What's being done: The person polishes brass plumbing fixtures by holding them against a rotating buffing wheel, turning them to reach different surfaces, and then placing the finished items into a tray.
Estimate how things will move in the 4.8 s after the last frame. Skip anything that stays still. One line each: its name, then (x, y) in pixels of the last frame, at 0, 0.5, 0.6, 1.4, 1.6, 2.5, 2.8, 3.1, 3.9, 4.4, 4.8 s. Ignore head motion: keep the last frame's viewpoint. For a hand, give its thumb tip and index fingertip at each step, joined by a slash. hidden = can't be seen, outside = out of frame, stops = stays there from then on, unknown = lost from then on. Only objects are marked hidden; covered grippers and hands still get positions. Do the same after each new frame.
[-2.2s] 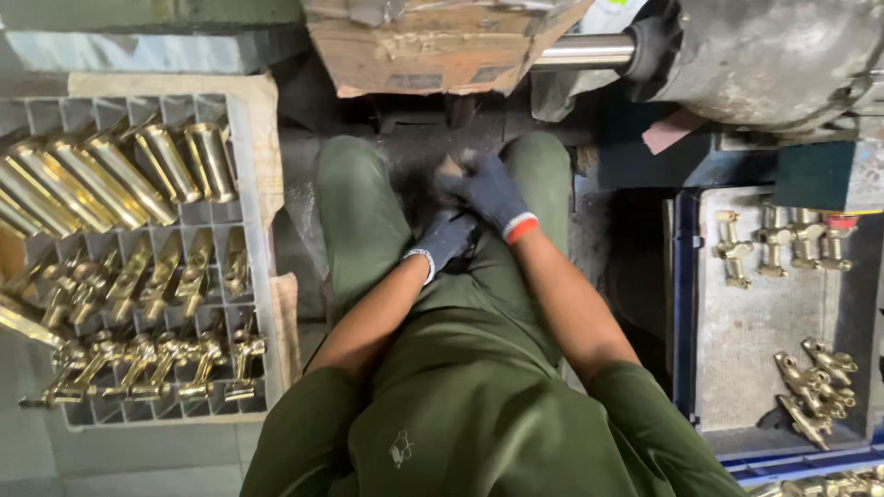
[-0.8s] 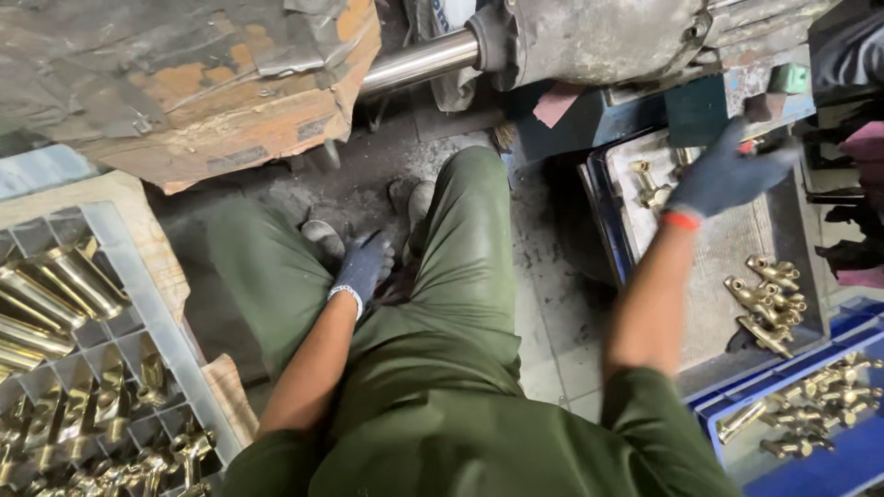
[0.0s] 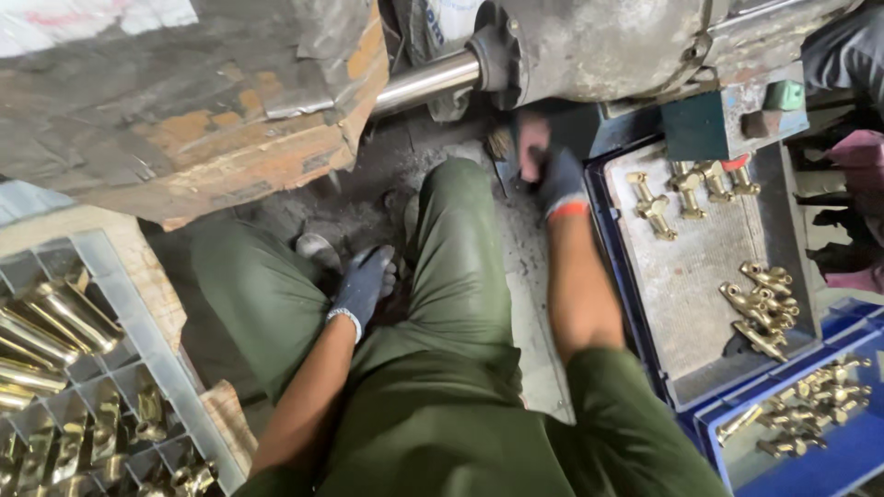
pink sandpaper strip: (532, 145) (399, 306) (380, 312) (363, 284) (363, 278) (359, 316) (450, 250) (563, 166) (563, 144) (537, 142) (548, 142)
left hand: (391, 250)/(394, 254) (374, 267)/(384, 256) (360, 269)/(369, 260) (336, 243)/(346, 235) (341, 239)/(347, 241) (333, 282)/(345, 266) (348, 292)/(358, 277) (357, 276)/(363, 270) (371, 279)/(371, 276) (362, 289)/(361, 281) (372, 279)/(372, 279)
right hand: (544, 140)/(543, 142) (406, 329)/(399, 307) (394, 302)/(380, 288) (351, 249)/(338, 240) (354, 259)/(340, 240) (378, 339)/(369, 324) (463, 287)/(452, 267) (558, 177)/(557, 174) (562, 149)/(561, 149) (550, 145)/(547, 148) (551, 153)/(555, 155)

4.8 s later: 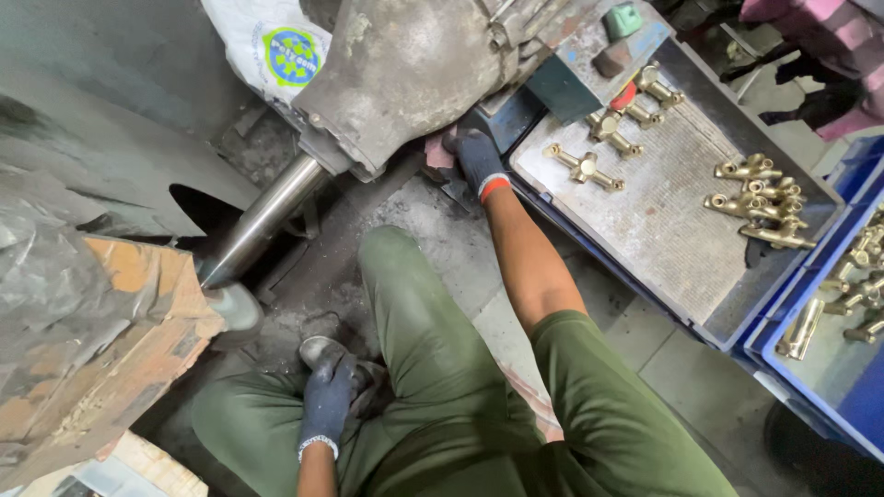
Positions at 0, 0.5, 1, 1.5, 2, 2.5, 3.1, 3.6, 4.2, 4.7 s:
pink sandpaper strip: (439, 150) (422, 151) stops
cross-shaped brass faucet body: (583, 168) (583, 168) (583, 168) (578, 198) (580, 184) (561, 230) (325, 396) (261, 339) (272, 317) (273, 317)
left hand: (348, 362)/(353, 361) (343, 382)/(346, 377) (348, 385)/(346, 381) (348, 388)/(339, 379) (352, 379)/(345, 374) (354, 362)/(340, 361) (285, 428)/(279, 415) (218, 376)/(227, 368) (254, 368)/(199, 362) (231, 335)/(213, 327)
right hand: (448, 157)/(454, 156) (507, 135)/(502, 112) (506, 322)/(507, 318) (594, 216)/(604, 198) (595, 206)/(599, 197) (588, 259)/(579, 267) (381, 372)/(364, 366) (276, 318)/(269, 314) (296, 316)/(289, 301) (289, 321)/(284, 328)

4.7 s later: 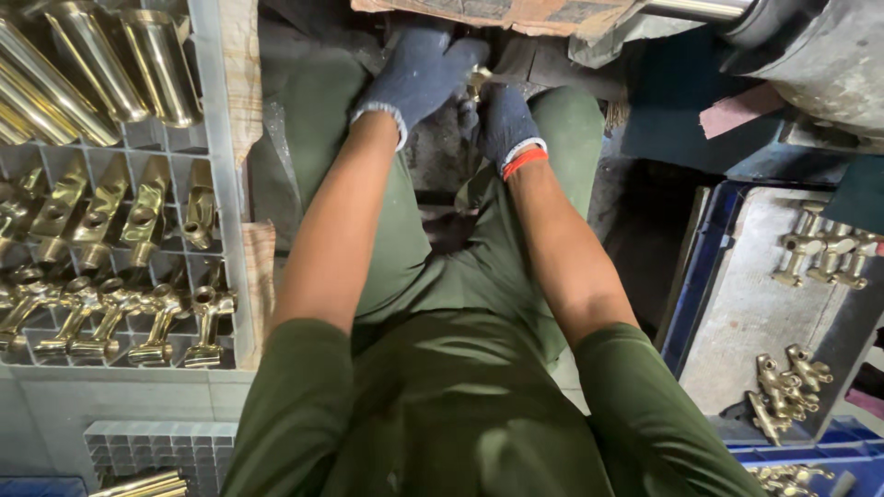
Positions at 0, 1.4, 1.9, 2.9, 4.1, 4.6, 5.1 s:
cross-shaped brass faucet body: (478, 79) (513, 81) (487, 90) (458, 107) (518, 72) (496, 86) (509, 231)
left hand: (478, 55)/(473, 25) (480, 72)/(499, 81) (454, 89)/(463, 113) (394, 108)/(394, 108) (452, 70)/(450, 59) (436, 53)/(445, 61) (468, 247)/(463, 178)
right hand: (468, 96)/(460, 96) (541, 81)/(563, 40) (551, 45)/(535, 55) (532, 90)/(510, 85) (588, 69)/(561, 67) (547, 89)/(542, 96) (571, 235)/(554, 192)

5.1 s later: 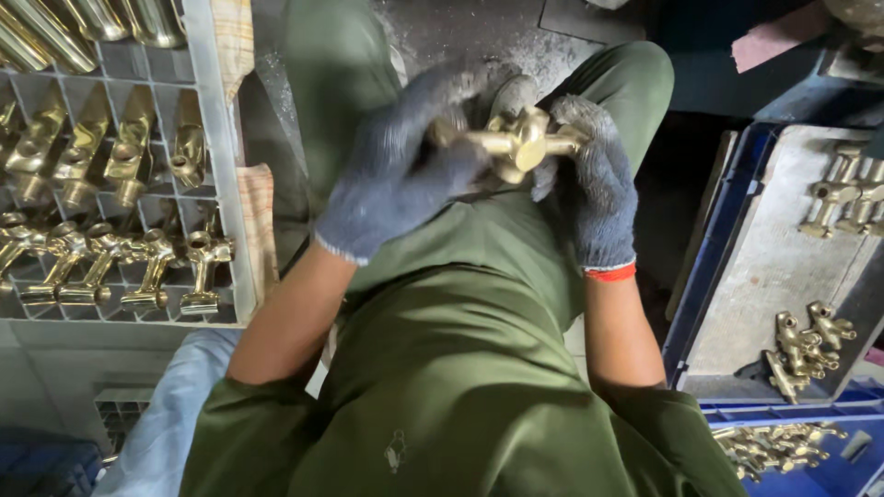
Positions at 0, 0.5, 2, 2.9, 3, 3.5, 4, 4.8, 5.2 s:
cross-shaped brass faucet body: (522, 142) (513, 109) (507, 20) (502, 163) (503, 167) (508, 179) (492, 169) (480, 152) (491, 209)
left hand: (478, 150)/(474, 69) (452, 80)/(468, 83) (429, 12)/(433, 23) (492, 214)/(477, 101) (498, 227)/(484, 116) (493, 251)/(488, 163) (472, 196)/(453, 104) (502, 188)/(516, 180) (459, 254)/(478, 264)
right hand: (589, 150)/(570, 109) (603, 101)/(561, 107) outside/(561, 9) (544, 186)/(532, 128) (542, 187)/(534, 126) (534, 195)/(546, 127) (522, 226)/(523, 163) (476, 222)/(499, 174) (566, 212)/(585, 135)

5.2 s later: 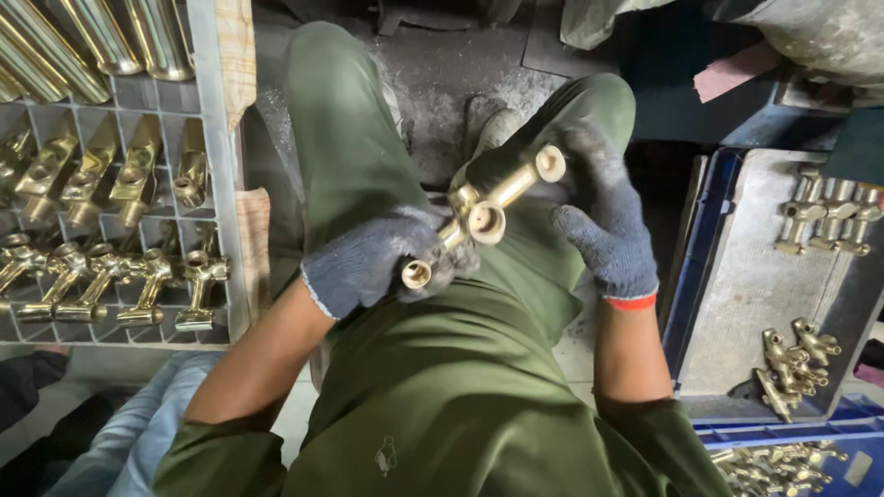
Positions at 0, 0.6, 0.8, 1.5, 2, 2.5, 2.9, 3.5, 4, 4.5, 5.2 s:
cross-shaped brass faucet body: (478, 218) (449, 55) (460, 28) (463, 28) (463, 34) (508, 94) (508, 31) (489, 50) (490, 45) (492, 44) (494, 79)
left hand: (450, 261)/(467, 271) (391, 51)/(398, 52) (404, 14)/(406, 32) (456, 29)/outside (443, 18)/(440, 10) (436, 87)/(451, 55) (452, 10)/(450, 16) (480, 94)/(477, 93) (460, 79)/(467, 104) (471, 72)/(467, 104) (434, 44)/(445, 42)
right hand: (547, 217)/(559, 148) (524, 52)/(507, 47) (527, 15)/(510, 17) (453, 69)/(449, 59) (465, 82)/(457, 86) (549, 108)/(540, 95) (557, 28)/(550, 22) (519, 28)/outside (526, 3)/outside (508, 24)/(509, 3) (561, 104)/(535, 96)

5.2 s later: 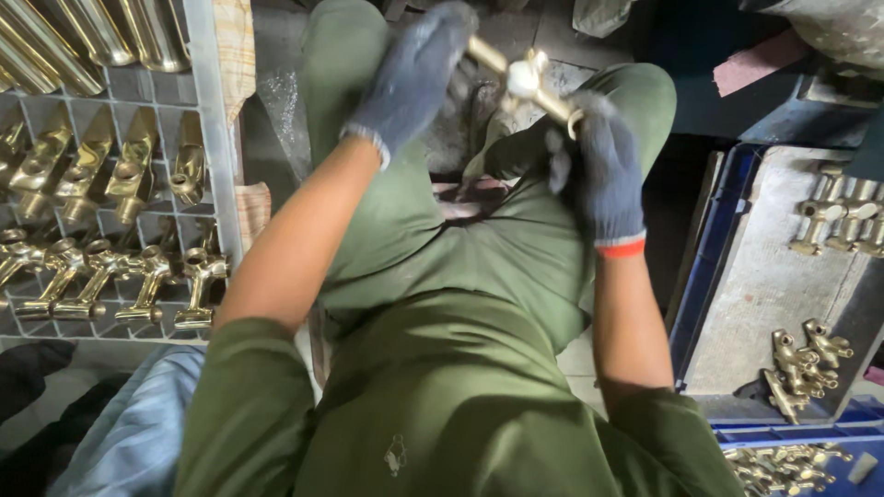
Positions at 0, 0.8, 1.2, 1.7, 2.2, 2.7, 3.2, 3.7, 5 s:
cross-shaped brass faucet body: (524, 80) (514, 67) (505, 37) (491, 32) (483, 26) (479, 36) (479, 62) (476, 38) (466, 43)
left hand: (460, 40)/(470, 36) (441, 47)/(443, 52) (446, 42)/(435, 32) (430, 16)/(431, 25) (419, 27)/(420, 25) (416, 46)/(418, 30) (393, 58)/(403, 41) (394, 46)/(412, 2) (395, 15)/(405, 29)
right hand: (597, 112)/(567, 100) (602, 43)/(571, 64) (586, 10)/(555, 31) (573, 0)/(545, 23) (542, 38)/(542, 16) (560, 2)/(524, 37) (573, 42)/(559, 38) (563, 28)/(547, 63) (560, 29)/(551, 76)

